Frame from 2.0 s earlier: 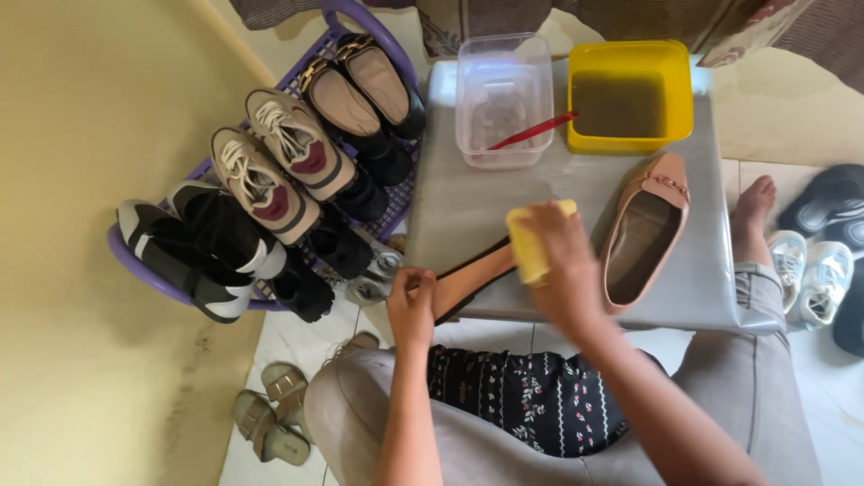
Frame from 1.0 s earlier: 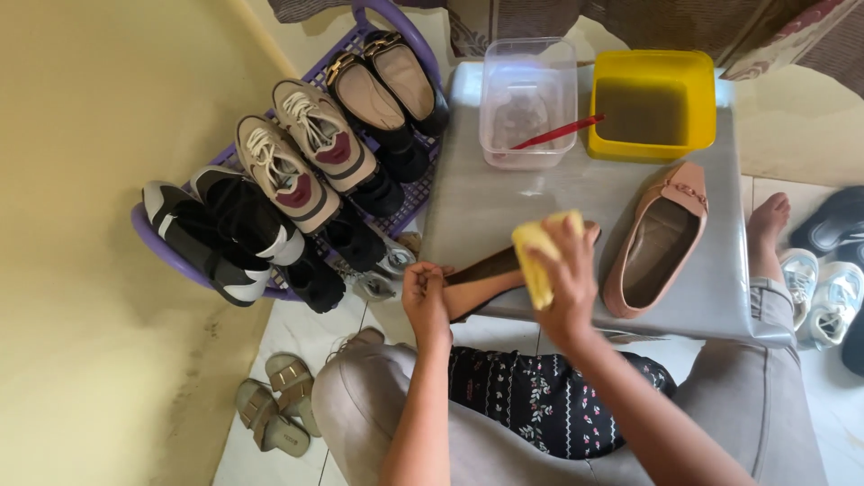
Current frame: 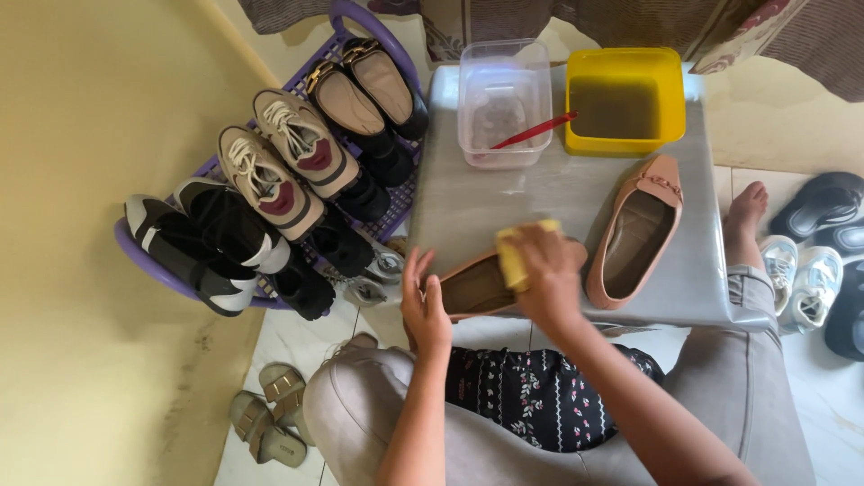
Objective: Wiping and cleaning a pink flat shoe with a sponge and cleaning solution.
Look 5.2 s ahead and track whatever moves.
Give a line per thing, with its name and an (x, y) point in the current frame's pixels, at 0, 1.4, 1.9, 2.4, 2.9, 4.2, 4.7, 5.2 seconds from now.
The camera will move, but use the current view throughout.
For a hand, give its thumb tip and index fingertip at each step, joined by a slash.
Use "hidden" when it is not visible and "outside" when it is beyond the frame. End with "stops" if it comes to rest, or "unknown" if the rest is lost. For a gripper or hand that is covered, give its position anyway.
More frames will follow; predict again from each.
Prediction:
folded yellow sponge cloth: (518, 252) (553, 241) (509, 251) (470, 270) (496, 260) (596, 266) (616, 234) (614, 249)
pink flat shoe: (502, 279) (511, 276) (513, 274) (514, 275) (514, 275) (487, 227) (481, 232) (481, 232)
pink flat shoe: (637, 232) (637, 232) (637, 232) (637, 232) (637, 232) (598, 257) (581, 268) (571, 265)
left hand: (433, 277)/(415, 248) (448, 282)/(456, 270) (442, 285)/(454, 273) (413, 304)/(383, 285) (442, 289)/(426, 261) (499, 304)/(486, 271) (558, 327)/(536, 272) (538, 315)/(520, 267)
right hand: (516, 264)/(506, 238) (535, 240)/(552, 220) (502, 257)/(500, 227) (472, 281)/(450, 263) (501, 248)/(512, 222) (595, 268)/(602, 242) (601, 243)/(604, 217) (595, 256)/(616, 222)

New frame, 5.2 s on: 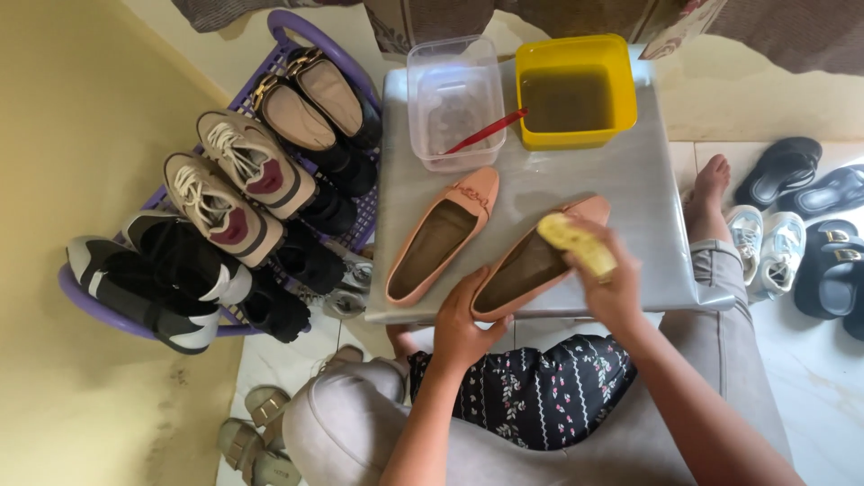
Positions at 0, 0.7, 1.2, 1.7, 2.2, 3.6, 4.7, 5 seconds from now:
folded yellow sponge cloth: (576, 243) (620, 212) (489, 273) (577, 263) (594, 218) (585, 267) (542, 250) (482, 315)
pink flat shoe: (539, 261) (536, 254) (537, 253) (539, 256) (538, 259) (529, 248) (524, 245) (532, 243)
left hand: (511, 314)/(488, 268) (511, 311)/(483, 269) (507, 318)/(478, 280) (513, 316)/(486, 268) (516, 322)/(487, 272) (479, 287)/(475, 302) (460, 284)/(462, 314) (447, 293)/(467, 312)
right hand: (559, 251)/(576, 216) (601, 218)/(631, 187) (488, 286)/(472, 267) (573, 275)/(577, 244) (592, 233)/(595, 202) (574, 277)/(593, 236) (538, 262)/(531, 244) (487, 340)/(452, 332)

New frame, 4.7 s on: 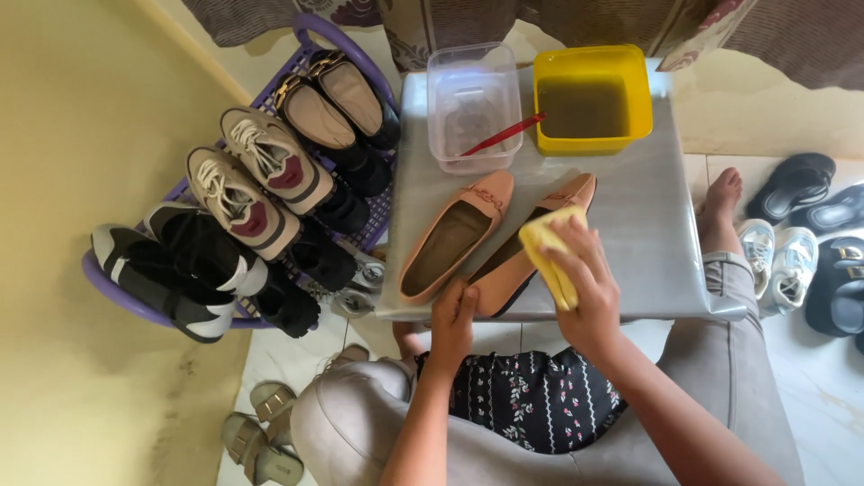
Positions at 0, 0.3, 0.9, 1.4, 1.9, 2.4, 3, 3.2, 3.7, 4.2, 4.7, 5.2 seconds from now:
folded yellow sponge cloth: (551, 252) (490, 316) (516, 290) (621, 275) (546, 246) (534, 251) (562, 242) (545, 252) (525, 284) (544, 273) (499, 315) (639, 205)
pink flat shoe: (532, 248) (540, 246) (541, 249) (547, 251) (549, 254) (555, 255) (549, 262) (550, 259) (553, 267) (559, 260) (564, 263) (551, 253)
left hand: (469, 285)/(470, 315) (456, 293)/(475, 313) (456, 297)/(477, 318) (514, 311)/(500, 314) (494, 300)/(515, 296) (507, 302)/(515, 301) (497, 300)/(510, 296) (491, 300)/(497, 287) (491, 311)/(450, 272) (497, 313)/(495, 271) (504, 308)/(490, 276) (505, 305)/(512, 277)
right hand: (546, 265)/(540, 246) (494, 341)/(460, 332) (517, 317)/(492, 309) (616, 279)/(625, 253) (559, 270)/(533, 247) (549, 266)/(514, 257) (558, 271)/(528, 247) (549, 276)/(513, 259) (532, 313)/(492, 297) (542, 284)/(536, 258) (513, 341)/(490, 323) (626, 213)/(645, 180)

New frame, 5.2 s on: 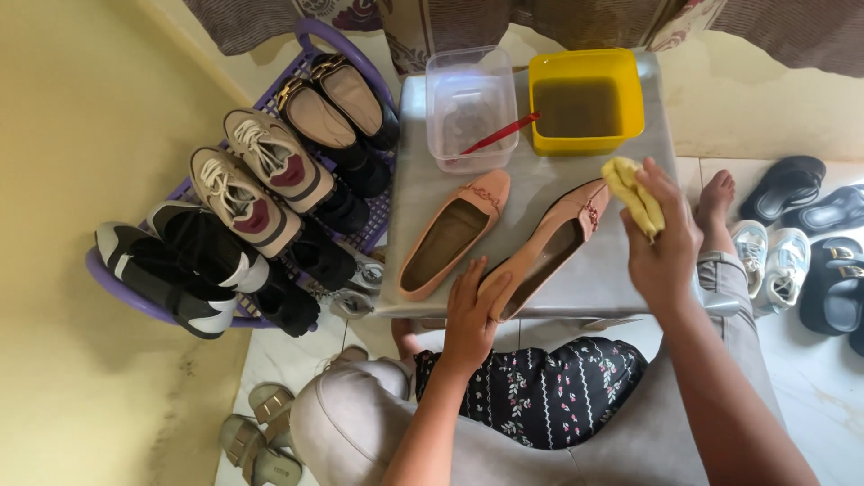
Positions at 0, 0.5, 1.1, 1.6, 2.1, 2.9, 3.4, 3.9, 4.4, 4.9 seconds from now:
folded yellow sponge cloth: (633, 197) (582, 214) (563, 228) (581, 191) (523, 309) (551, 243) (534, 252) (533, 264) (526, 298) (567, 283)
left hand: (503, 299)/(509, 271) (510, 307)/(503, 272) (517, 308)/(492, 262) (517, 313)/(494, 263) (515, 317)/(493, 261) (521, 316)/(492, 261) (523, 318)/(492, 262) (524, 320)/(491, 261) (517, 323)/(500, 264) (495, 302)/(512, 271)
right hand: (621, 205)/(638, 172) (579, 227)/(575, 209) (561, 249)/(557, 202) (576, 211)/(581, 159) (521, 330)/(500, 281) (563, 266)/(529, 226) (550, 264)/(523, 238) (557, 281)/(518, 270) (540, 312)/(504, 294) (582, 300)/(548, 277)

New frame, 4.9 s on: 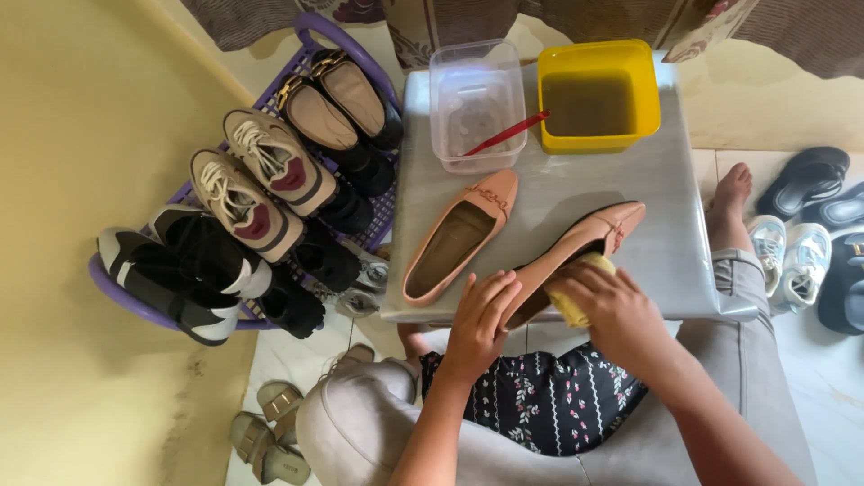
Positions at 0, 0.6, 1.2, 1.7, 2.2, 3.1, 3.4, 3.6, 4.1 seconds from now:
folded yellow sponge cloth: (578, 290) (554, 307) (536, 293) (510, 298) (534, 271) (527, 291) (556, 262) (517, 283) (515, 275)
left hand: (504, 309)/(521, 278) (514, 316)/(500, 264) (531, 328)/(493, 264) (536, 328)/(471, 262) stops
right hand: (593, 307)/(558, 284) (575, 318)/(538, 289) (561, 315)/(520, 296) (516, 311)/(492, 292) (535, 285)/(526, 253) (551, 308)/(516, 288) (566, 282)/(540, 252) (540, 308)/(499, 283) (536, 310)/(512, 270)

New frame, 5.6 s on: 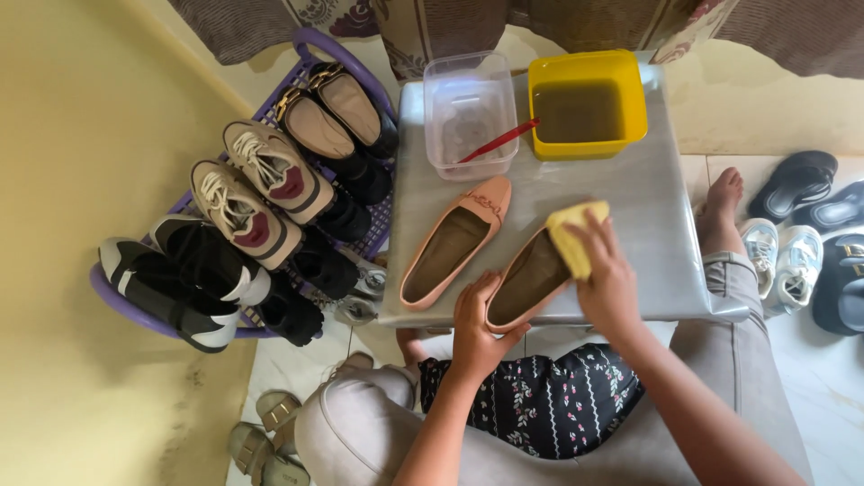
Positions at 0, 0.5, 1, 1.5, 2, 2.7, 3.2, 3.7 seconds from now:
folded yellow sponge cloth: (575, 236) (590, 260) (579, 302) (531, 344) (520, 333) (570, 224) (544, 228) (510, 325)
left hand: (534, 323)/(500, 274) (531, 323)/(497, 272) (526, 318)/(492, 270) (516, 317)/(493, 275) (523, 318)/(491, 272) (531, 324)/(496, 273) (531, 324)/(495, 274) (527, 318)/(489, 274)
right hand: (579, 273)/(564, 227) (588, 274)/(593, 231) (579, 316)/(576, 278) (538, 373)/(521, 332) (531, 360)/(510, 326) (552, 240)/(555, 198) (532, 237)/(525, 213) (494, 343)/(481, 324)

